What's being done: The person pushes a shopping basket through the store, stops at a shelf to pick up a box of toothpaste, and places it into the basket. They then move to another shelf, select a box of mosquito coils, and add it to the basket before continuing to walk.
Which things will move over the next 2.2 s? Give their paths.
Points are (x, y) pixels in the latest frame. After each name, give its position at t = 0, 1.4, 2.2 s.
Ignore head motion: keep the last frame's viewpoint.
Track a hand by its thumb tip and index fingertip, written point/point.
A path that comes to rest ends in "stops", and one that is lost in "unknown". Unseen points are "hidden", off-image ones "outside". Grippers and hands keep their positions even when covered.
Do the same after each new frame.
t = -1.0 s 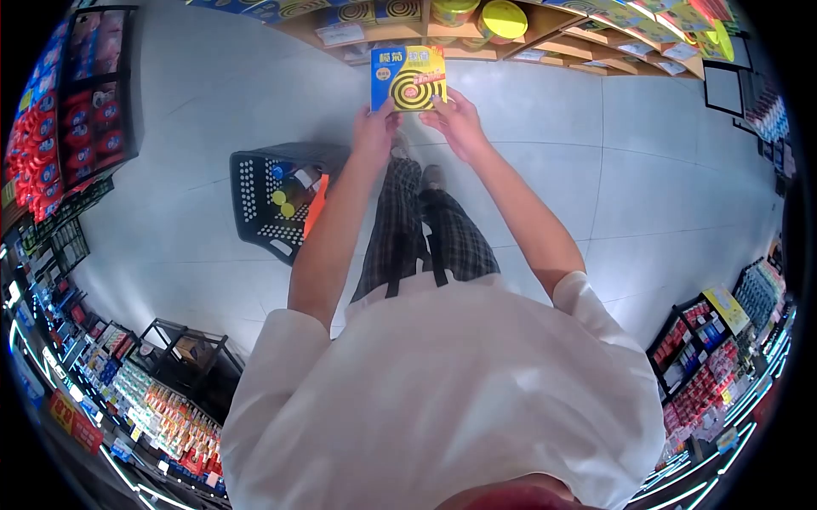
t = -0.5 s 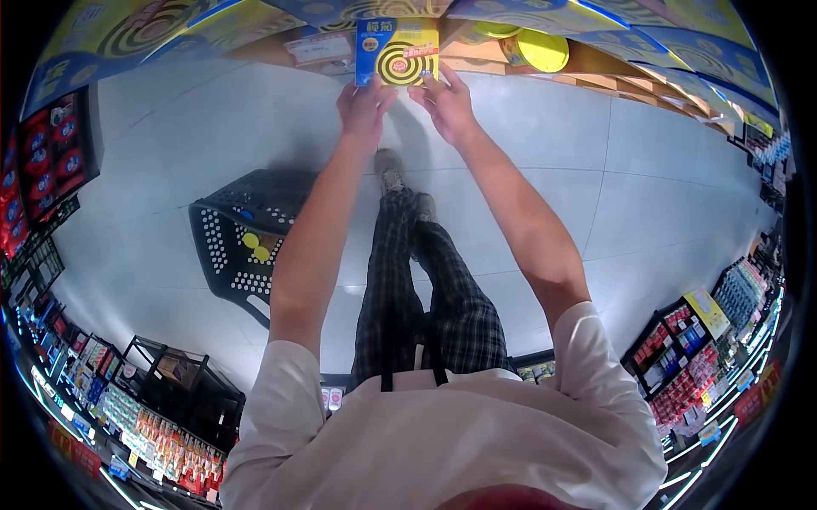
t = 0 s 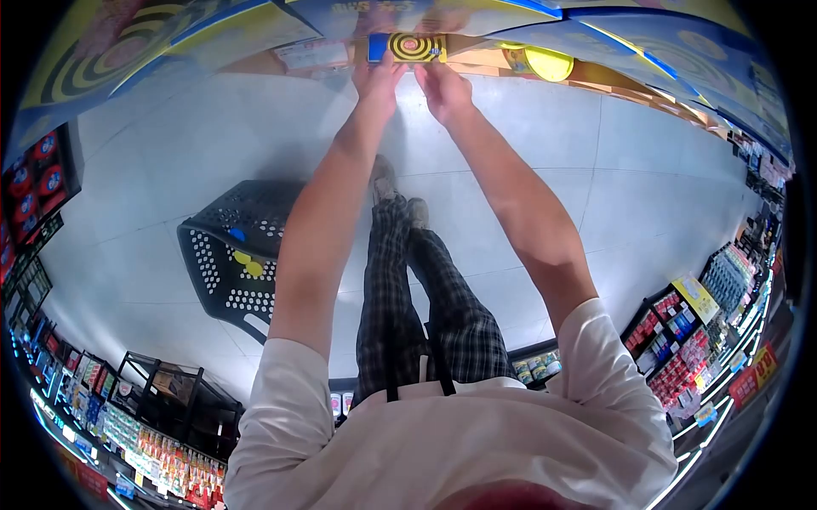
black shopping basket with orange handle: (239, 256) (285, 248) (262, 248)
left hand: (390, 51)/(386, 50) (327, 392)/(320, 386) (275, 381)/(273, 375)
right hand: (435, 61)/(430, 61) (325, 391)/(311, 385) (262, 370)/(257, 362)

